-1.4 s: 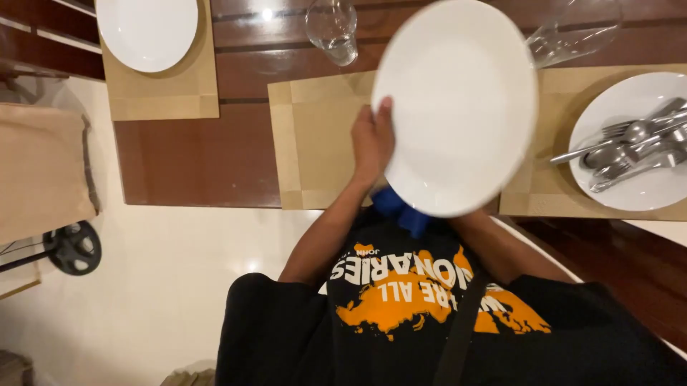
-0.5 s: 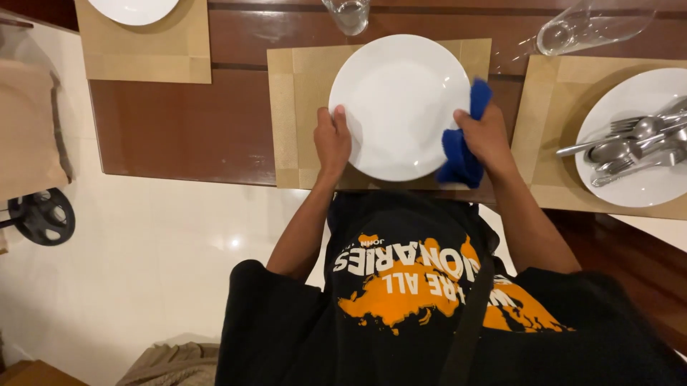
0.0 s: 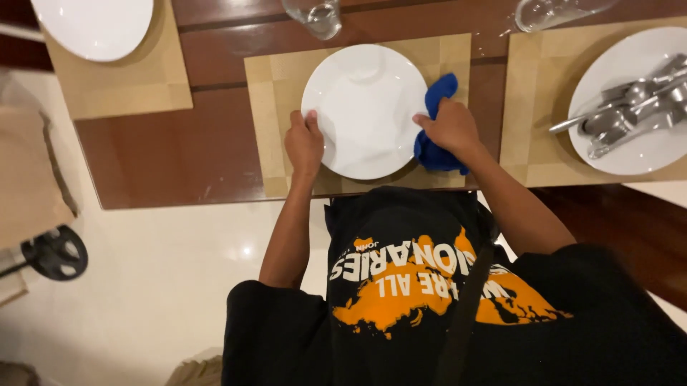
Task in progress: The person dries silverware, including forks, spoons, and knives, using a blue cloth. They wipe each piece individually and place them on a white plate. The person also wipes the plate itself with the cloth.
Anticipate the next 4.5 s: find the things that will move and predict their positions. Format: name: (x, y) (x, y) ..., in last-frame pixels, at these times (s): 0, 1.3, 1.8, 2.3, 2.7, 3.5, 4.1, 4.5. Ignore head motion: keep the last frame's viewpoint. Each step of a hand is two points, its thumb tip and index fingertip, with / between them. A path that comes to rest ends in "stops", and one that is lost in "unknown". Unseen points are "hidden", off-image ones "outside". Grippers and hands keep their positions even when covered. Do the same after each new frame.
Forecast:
blue cloth: (438, 129) outside outside outside outside outside outside outside
silver spoon: hidden (604, 116) outside outside outside outside outside outside
left hand: (312, 114)/(308, 123) (604, 109)/(593, 116) outside outside outside outside outside outside
right hand: (415, 119)/(439, 115) outside outside outside outside outside outside outside

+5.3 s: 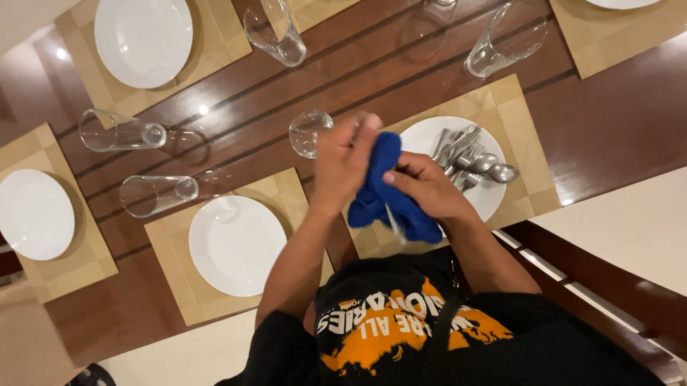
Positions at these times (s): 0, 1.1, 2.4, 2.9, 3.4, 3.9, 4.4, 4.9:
blue cloth: (384, 193) (511, 138) hidden hidden hidden (435, 136) (453, 151) (437, 121)
silver spoon: (389, 212) (472, 88) hidden hidden hidden hidden (633, 30) (633, 30)
silver fork: hidden hidden hidden hidden (447, 173) (440, 159) (432, 146) (450, 104)
left hand: (373, 115)/(373, 136) (475, 118)/(470, 118) (459, 154)/(456, 154) (463, 160)/(454, 163) (440, 145)/(442, 147) (421, 158)/(428, 137) (420, 163)/(429, 161) (422, 151)/(432, 144)
right hand: (387, 176)/(381, 178) (514, 113)/(524, 98) unknown

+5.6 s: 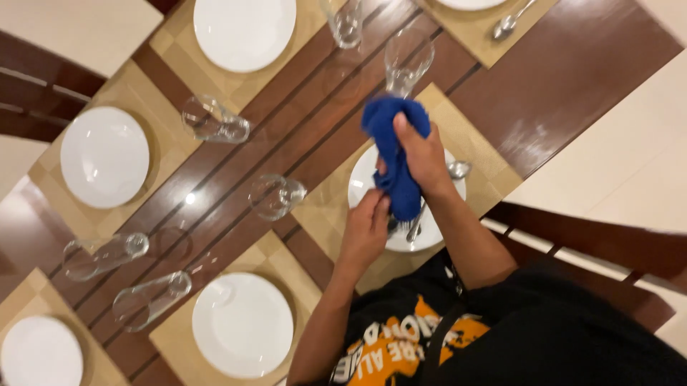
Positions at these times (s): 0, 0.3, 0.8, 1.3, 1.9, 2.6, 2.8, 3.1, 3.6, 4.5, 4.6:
blue cloth: (393, 148) (419, 112) (367, 192) (463, 90) (484, 28) (443, 41) (442, 44) (441, 46) (489, 88) (484, 113) (482, 113)
silver fork: (358, 140) (353, 141) (386, 136) (419, 131) outside outside outside outside hidden hidden hidden
left hand: (381, 197)/(390, 199) (345, 185)/(351, 170) (346, 179)/(338, 168) (364, 155)/(368, 162) outside outside outside outside (392, 142)/(397, 139) (415, 166)/(410, 174) (415, 159)/(411, 166)
right hand: (398, 111)/(393, 137) (447, 91)/(415, 81) (364, 208)/(373, 208) (457, 99)/(469, 88) (497, 7)/(501, 13) (446, 30)/(452, 44) (446, 31)/(452, 45) (445, 32)/(445, 39) (509, 69)/(520, 70) (511, 86)/(528, 77) (509, 89)/(525, 78)

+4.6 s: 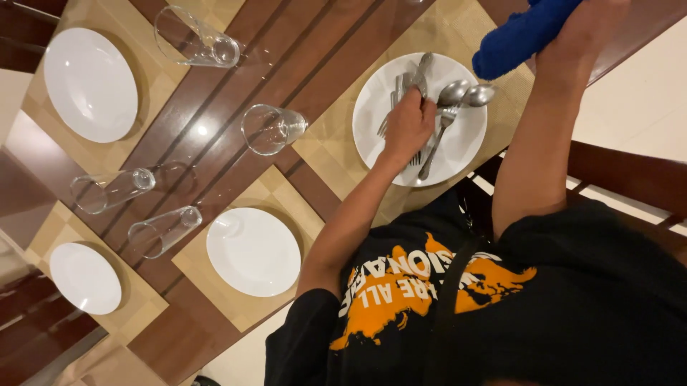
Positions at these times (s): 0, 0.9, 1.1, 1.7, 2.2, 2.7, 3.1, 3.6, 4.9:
blue cloth: (522, 39) (368, 110) (373, 103) (349, 110) (368, 66) (348, 127) (342, 161) (384, 27) outside
silver fork: (420, 77) (346, 140) (341, 125) (325, 75) (323, 117) (289, 102) (312, 78) (339, 50) outside
left hand: (431, 101)/(425, 109) (359, 138)/(371, 128) (348, 147)/(360, 143) (336, 146)/(346, 131) (331, 148)/(344, 145) (328, 153)/(329, 149) (269, 145)/(269, 137) (330, 135)/(328, 140) outside
right hand: (566, 1)/outside (346, 85)/(345, 69) (352, 69)/(351, 56) (342, 81)/(347, 68) (364, 19)/(351, 17) (327, 114)/(335, 111) (331, 184)/(338, 183) (380, 8)/outside outside

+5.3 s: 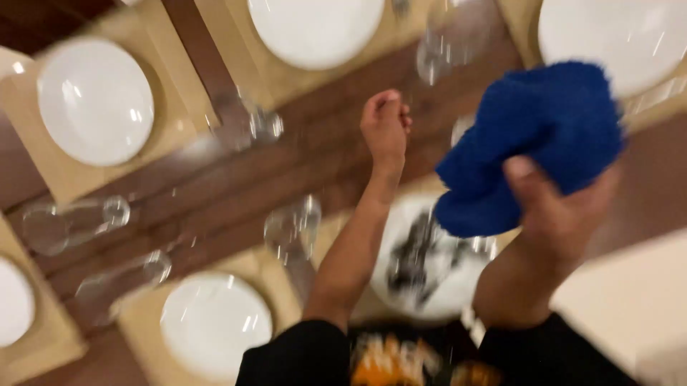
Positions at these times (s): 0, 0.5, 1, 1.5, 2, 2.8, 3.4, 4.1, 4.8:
blue cloth: (526, 139) (523, 259) (520, 257) (509, 253) (554, 234) (408, 291) (397, 278) (401, 262) (403, 262)
silver spoon: hidden (458, 254) (463, 251) (464, 253) (459, 248) (377, 297) (356, 288) (427, 212) (417, 206)
left hand: (396, 95)/(398, 97) (440, 261)/(437, 262) (446, 260)/(443, 263) (455, 255)/(455, 258) (460, 255)/(460, 249) (374, 296)/(374, 300) (340, 302)/(340, 310) (386, 281)/(392, 286) (391, 283)/(396, 289)
right hand: (515, 160)/(555, 143) (516, 257)/(535, 243) (516, 254)/(526, 249) (503, 252)/(510, 236) (548, 258)/(574, 209) (408, 282)/(411, 242) (386, 263)/(393, 222) (397, 243)/(423, 211) (389, 246)/(409, 217)

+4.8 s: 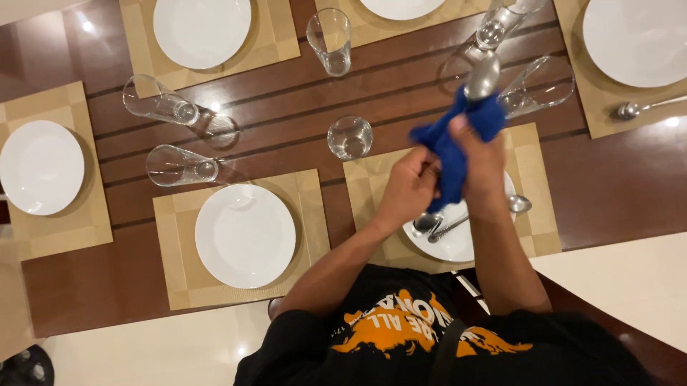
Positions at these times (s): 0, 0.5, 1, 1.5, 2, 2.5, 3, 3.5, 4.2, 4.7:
blue cloth: (455, 139) (443, 139) (452, 66) (401, 28) (393, 59) (551, 168) (508, 203) (535, 220) (524, 224) (582, 219)
silver spoon: (480, 84) (423, 158) (404, 128) outside outside hidden hidden hidden (397, 8) (397, 8)
silver spoon: (516, 204) (516, 204) (516, 204) (516, 204) (516, 204) (516, 204) (516, 204) (516, 204) (496, 204) (530, 210)
silver fork: hidden hidden hidden (438, 176) (438, 176) (438, 176) (461, 172) (468, 184) (495, 195) (502, 191)
left hand: (439, 163)/(442, 169) (407, 153)/(416, 156) (385, 127)/(381, 129) outside (334, 13)/(334, 19) (331, 41)/(338, 38) (437, 183)/(433, 185) (441, 196)/(443, 203) (470, 205)/(465, 212) (484, 205)/(481, 206)
right hand: (451, 113)/(467, 104) (445, 139)/(434, 137) (453, 52)/(469, 36) (397, 27)/(409, 17) (391, 58)/(398, 51) (558, 177)/(583, 151) (518, 196)/(520, 176) (548, 197)/(558, 202) (515, 206)/(533, 194) (580, 205)/(588, 193)

